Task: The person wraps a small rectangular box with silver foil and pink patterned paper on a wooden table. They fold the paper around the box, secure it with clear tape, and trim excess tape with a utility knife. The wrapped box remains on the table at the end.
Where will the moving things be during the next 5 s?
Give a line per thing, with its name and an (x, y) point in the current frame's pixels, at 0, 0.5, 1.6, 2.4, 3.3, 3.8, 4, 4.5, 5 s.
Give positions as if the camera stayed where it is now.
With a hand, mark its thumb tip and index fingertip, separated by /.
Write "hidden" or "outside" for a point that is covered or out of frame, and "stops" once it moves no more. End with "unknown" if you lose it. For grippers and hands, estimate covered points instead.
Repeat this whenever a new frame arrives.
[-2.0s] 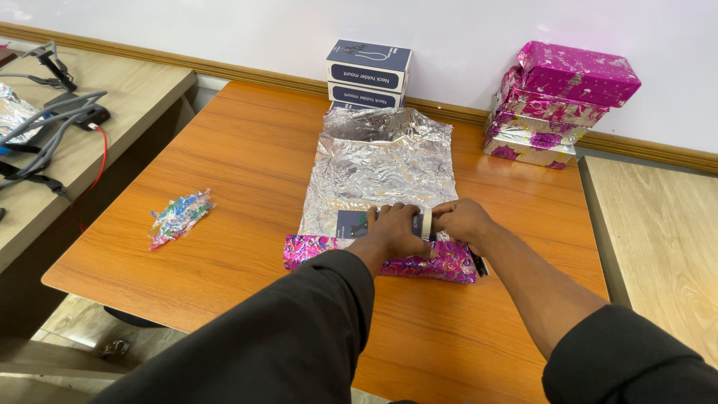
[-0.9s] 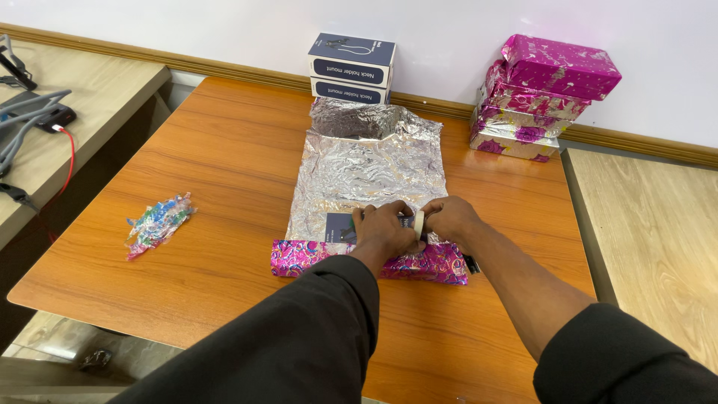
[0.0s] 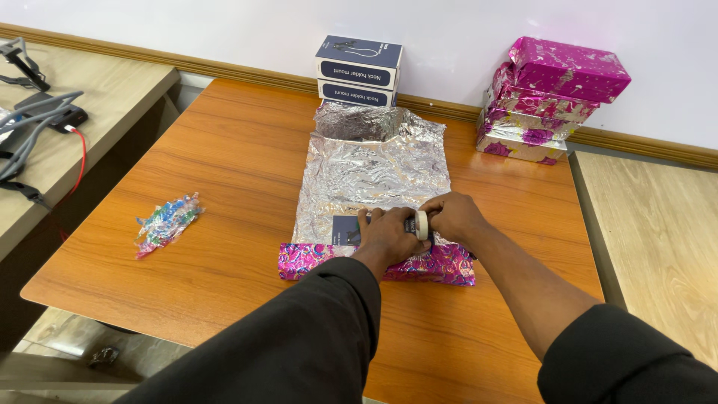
roll of clear tape: (422, 226) (418, 223) (415, 220) (416, 222) (415, 232) (413, 227) (413, 227) (407, 229) (405, 228)
black-handled knife: (469, 254) (435, 212) (470, 249) (471, 277) (457, 269) (453, 272) stops
left hand: (429, 249)/(414, 216) (423, 231)/(412, 217) (423, 236)/(414, 221) (417, 234)/(410, 211) (418, 254)/(408, 215) (415, 247)/(417, 209) stops
right hand: (427, 222)/(419, 213) (417, 224)/(415, 212) (451, 215)/(441, 208) (437, 248)/(426, 252) (433, 253)/(422, 244) (428, 250)/(423, 245) stops

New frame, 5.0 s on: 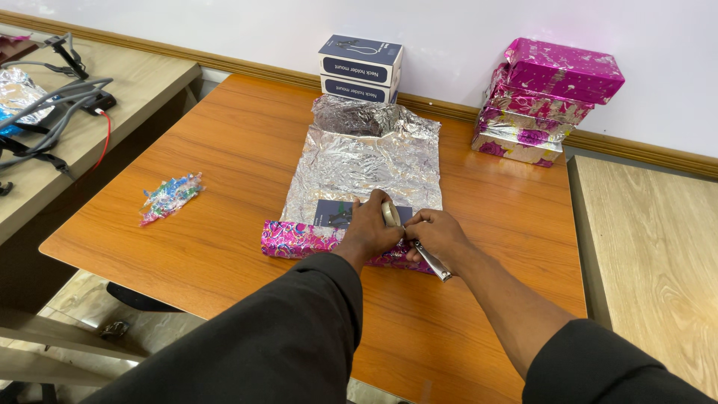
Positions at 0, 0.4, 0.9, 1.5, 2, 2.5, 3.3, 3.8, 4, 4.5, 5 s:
roll of clear tape: (389, 213) (392, 215) (392, 214) (390, 212) (389, 212) (385, 209) (394, 199) (466, 216) (465, 211) (463, 221) (469, 230)
black-handled knife: (429, 257) (437, 263) (429, 265) (416, 231) (403, 234) (440, 259) (492, 295) (471, 271) stops
left hand: (400, 231)/(388, 202) (405, 233)/(389, 202) (404, 229)/(388, 200) (403, 226)/(388, 201) (396, 222)/(385, 201) (391, 222)/(381, 198) (404, 213)/(389, 195) (472, 227)/(461, 216) (471, 217)/(468, 214) (473, 227)/(466, 224) (480, 238)/(468, 232)
right hand: (408, 231)/(406, 229) (409, 235)/(407, 231) (411, 224)/(411, 222) (411, 235)/(405, 225) (403, 241)/(402, 237) (415, 243)/(399, 222) (466, 258)/(475, 260) (480, 240)/(476, 234) (494, 225)/(481, 219) (486, 232)/(486, 228) (489, 237)/(493, 236)

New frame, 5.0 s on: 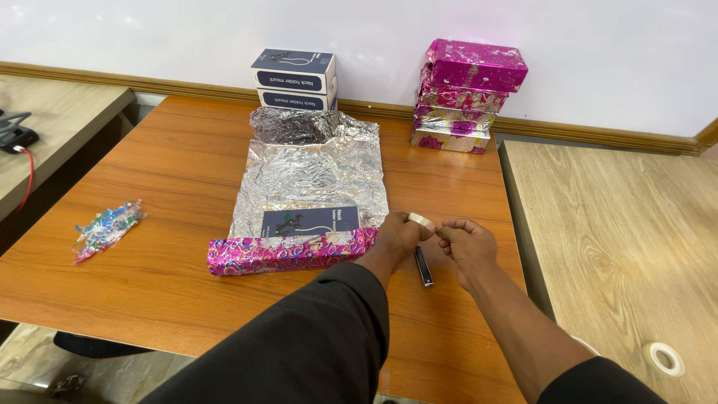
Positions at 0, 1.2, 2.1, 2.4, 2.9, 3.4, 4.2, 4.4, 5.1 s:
roll of clear tape: (421, 222) (437, 226) (463, 240) (454, 240) (434, 240) stops
pink patterned foil wrapping paper: (311, 191) (311, 191) (311, 191) (311, 191) (311, 191) (298, 198) (305, 195) (305, 196) (298, 199)
left hand: (432, 229)/(421, 225) (441, 232)/(439, 229) (422, 219)/(422, 209) (365, 230)/(366, 215) (329, 257)/(325, 219) (317, 279)/(318, 226) (305, 276)/(320, 223) (304, 274)/(320, 224) (290, 266)/(315, 228)
right hand: (439, 227)/(443, 226) (465, 248)/(456, 228) (467, 253)/(466, 244) (451, 245)/(460, 223) (332, 273)/(335, 239) (320, 283)/(325, 239) (331, 277)/(321, 239) (330, 282)/(327, 236) (322, 280)/(327, 227)

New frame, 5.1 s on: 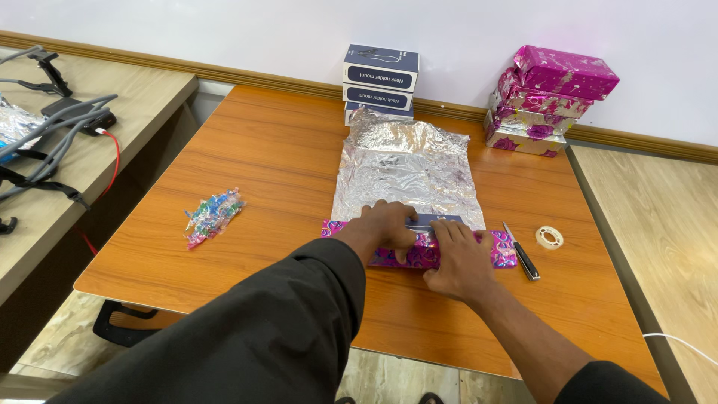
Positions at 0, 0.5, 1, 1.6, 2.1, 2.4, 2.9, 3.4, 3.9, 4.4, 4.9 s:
left hand: (400, 258)/(413, 221) (422, 230)/(422, 211) (425, 216)/(417, 208) (422, 213)/(415, 204) (421, 209)/(416, 197) (421, 209)/(416, 197) (421, 209)/(416, 197) (421, 208)/(416, 195) (419, 232)/(423, 192) (408, 215)/(408, 193) (337, 229)/(323, 177)
right hand: (429, 272)/(434, 221) (427, 237)/(434, 210) (423, 230)/(431, 196) (498, 200)/(515, 210) (527, 204)/(524, 218) (496, 203)/(487, 208) (521, 202)/(508, 213) (530, 212)/(531, 217) (414, 199)/(417, 187) (408, 215)/(424, 193) (400, 224)/(423, 194)

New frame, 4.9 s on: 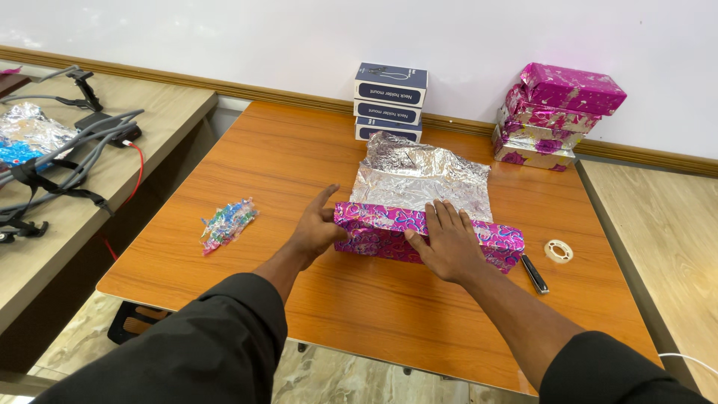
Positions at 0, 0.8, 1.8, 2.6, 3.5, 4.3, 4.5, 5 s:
left hand: (348, 236)/(336, 186) (336, 257)/(325, 215) (341, 258)/(335, 249) (330, 174)/(327, 166) (345, 205)/(344, 208) (410, 243)/(414, 215) (410, 236)/(414, 209) (413, 234)/(416, 216)
right hand: (409, 232)/(431, 204) (408, 233)/(430, 205) (408, 233)/(430, 204) (409, 233)/(430, 204) (408, 234)/(429, 205) (420, 254)/(428, 209) (475, 257)/(481, 218) (433, 256)/(440, 219)

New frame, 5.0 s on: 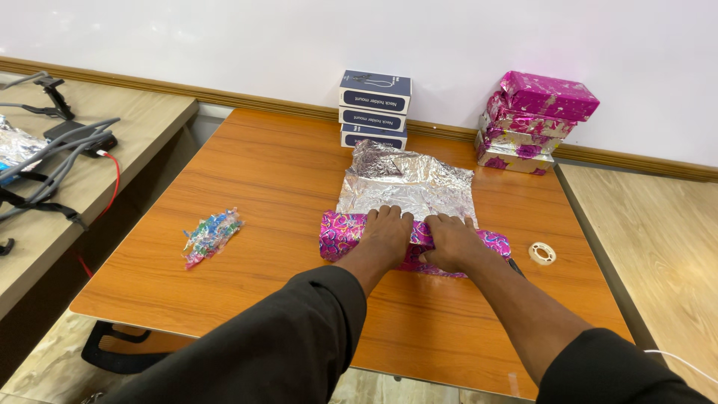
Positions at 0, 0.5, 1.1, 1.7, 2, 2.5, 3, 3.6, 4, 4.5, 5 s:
pink patterned foil wrapping paper: (408, 211) (408, 229) (409, 227) (404, 225) (405, 227) (404, 228) (406, 229) (407, 227) (404, 225) (399, 219) (414, 217)
left hand: (402, 240)/(405, 223) (396, 258)/(399, 233) (394, 250)/(396, 229) (402, 281)/(406, 224) (407, 282)/(404, 230) (409, 217)/(391, 226) (403, 216)/(382, 224) (414, 264)/(408, 228) (408, 286)/(414, 233) (402, 256)/(397, 247) (405, 235)/(405, 234)
right hand: (422, 262)/(428, 225) (418, 270)/(424, 228) (420, 290)/(421, 222) (418, 280)/(417, 223) (417, 283)/(417, 227) (421, 285)/(414, 227) (423, 287)/(416, 226) (425, 287)/(417, 233) (431, 275)/(420, 235) (423, 243)/(425, 243) (422, 214)/(427, 222)

